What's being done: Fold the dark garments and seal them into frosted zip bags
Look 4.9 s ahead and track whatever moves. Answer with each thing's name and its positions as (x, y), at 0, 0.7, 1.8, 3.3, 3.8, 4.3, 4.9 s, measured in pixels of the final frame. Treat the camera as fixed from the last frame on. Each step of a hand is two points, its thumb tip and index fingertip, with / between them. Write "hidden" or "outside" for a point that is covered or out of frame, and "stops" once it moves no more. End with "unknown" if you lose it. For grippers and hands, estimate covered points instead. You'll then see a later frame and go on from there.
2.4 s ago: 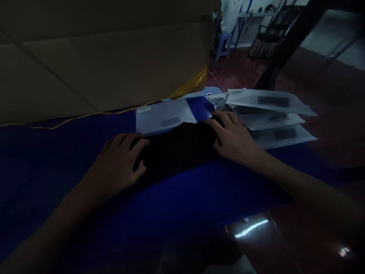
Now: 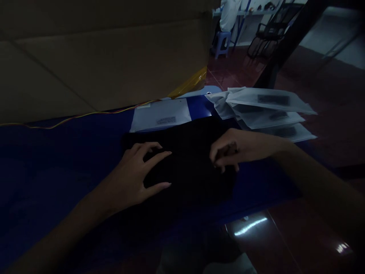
black garment: (178, 175) (178, 175) (179, 175) (179, 172) (183, 161) (175, 153) (178, 151)
left hand: (169, 183)/(171, 153) (173, 197)/(179, 154) (169, 197)/(174, 153) unknown
right hand: (216, 168)/(213, 170) (203, 148)/(197, 137) (197, 174)/(185, 137) (210, 162)/(210, 165) (208, 133)/(195, 126) (207, 139)/(192, 127) (199, 151)/(185, 137)

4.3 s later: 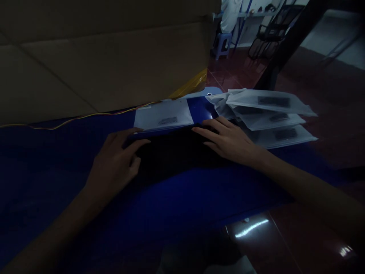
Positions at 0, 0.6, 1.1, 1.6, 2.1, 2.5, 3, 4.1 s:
black garment: (176, 155) (178, 153) (181, 150) (193, 157) (177, 167) (174, 165) (179, 165) (181, 161)
left hand: (139, 152)/(149, 141) (163, 173)/(173, 150) (157, 171)/(171, 153) (172, 183)/(185, 163) (171, 180)/(157, 131) (167, 165)/(175, 141) (171, 174)/(175, 145) (174, 172)/(168, 134)
right hand: (207, 140)/(192, 129) (199, 153)/(186, 139) (205, 139)/(206, 129) (213, 141)/(202, 130) (202, 159)/(184, 128) (187, 177)/(176, 156) (197, 166)/(179, 147) (192, 163)/(188, 146)

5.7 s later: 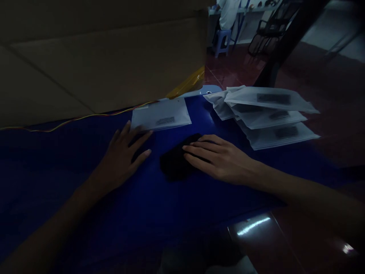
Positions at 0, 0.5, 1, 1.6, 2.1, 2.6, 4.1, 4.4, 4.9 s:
black garment: (181, 158) (173, 177) (176, 177) (177, 176) (172, 182) (176, 176) (178, 161) (176, 150) (176, 145)
frosted zip bag: (161, 115) (164, 126) (162, 134) (169, 136) (177, 137) (177, 138) (175, 143) (173, 147) (175, 144)
left hand: (148, 151)/(152, 131) (160, 166)/(170, 144) (147, 159)/(159, 148) (145, 165)/(160, 153) (155, 168)/(168, 155) (157, 166)/(168, 157) (161, 167)/(162, 165) (163, 171)/(167, 173) (158, 167)/(164, 167)
right hand: (195, 159)/(185, 157) (190, 174)/(178, 174) (191, 173)/(182, 174) (193, 173)/(187, 174) (184, 181)/(182, 185) (186, 184)/(185, 188) (195, 159)/(185, 158) (198, 156)/(181, 148) (202, 152)/(190, 147)

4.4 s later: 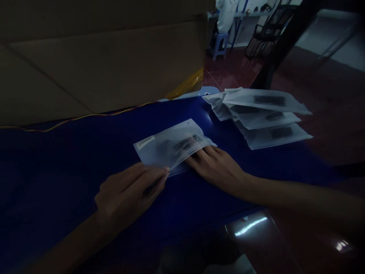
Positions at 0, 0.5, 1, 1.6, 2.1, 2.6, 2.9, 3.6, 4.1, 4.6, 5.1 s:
frosted zip bag: (173, 146) (176, 144) (179, 145) (179, 147) (196, 153) (192, 150) (183, 145) (176, 142) (171, 148) (177, 152) (177, 153)
left hand: (163, 171)/(167, 172) (158, 167)/(164, 167) (157, 167)/(179, 153) (152, 166)/(176, 155) (170, 182)/(188, 169) (159, 174)/(184, 167) (157, 170)/(177, 164) (157, 170)/(168, 164) (156, 174)/(165, 153) (175, 185)/(176, 147) (176, 191)/(178, 150)
right hand: (198, 156)/(181, 148) (201, 152)/(189, 147) (189, 163)/(184, 163) (190, 158)/(184, 133) (180, 195)/(178, 195) (188, 179)/(188, 180) (191, 162)/(195, 167) (218, 136)/(213, 143) (205, 155)/(201, 151) (183, 179)/(176, 143) (186, 191)/(176, 145)

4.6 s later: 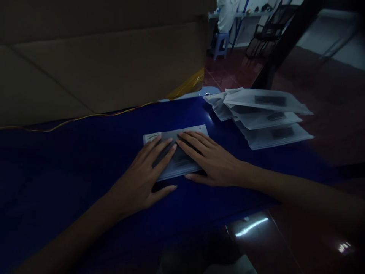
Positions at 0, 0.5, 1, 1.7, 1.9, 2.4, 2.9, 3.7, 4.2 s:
frosted zip bag: (178, 152) (178, 152) (178, 152) (178, 152) (177, 152) (154, 139) (142, 135) (118, 126) (118, 126)
frosted zip bag with dark garment inside: (269, 100) (269, 100) (269, 100) (269, 100) (269, 100) (269, 100) (269, 100) (269, 100) (275, 97)
left hand: (176, 185)/(178, 147) (177, 191)/(179, 149) (178, 190)/(180, 149) (177, 182)/(183, 149) (175, 180)/(179, 145) (139, 151)/(156, 132) unknown
right hand: (184, 179)/(177, 142) (187, 191)/(177, 145) (187, 190)/(176, 145) (185, 179)/(177, 140) (185, 180)/(176, 141) (186, 179)/(173, 150) (187, 181)/(174, 155) (216, 128)/(215, 105) (216, 125)/(222, 111)

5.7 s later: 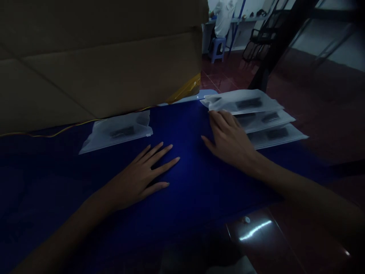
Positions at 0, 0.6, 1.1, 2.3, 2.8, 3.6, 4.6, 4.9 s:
frosted zip bag with dark garment inside: (245, 102) (185, 137) (185, 138) (172, 144) (173, 143) (180, 134) (189, 139) (188, 139)
left hand: (168, 185)/(180, 160) (162, 171)/(173, 148) (161, 170)/(161, 138) (170, 179)/(179, 177) (156, 163)/(169, 163) (165, 171)/(171, 160) (167, 176)/(180, 155) (170, 178)/(183, 163)
right hand: (203, 135)/(204, 115) (183, 184)/(168, 175) (204, 144)/(188, 132) (183, 178)/(186, 181) (191, 168)/(197, 175) (215, 142)/(214, 144) (184, 171)/(178, 152) (181, 174)/(180, 151)

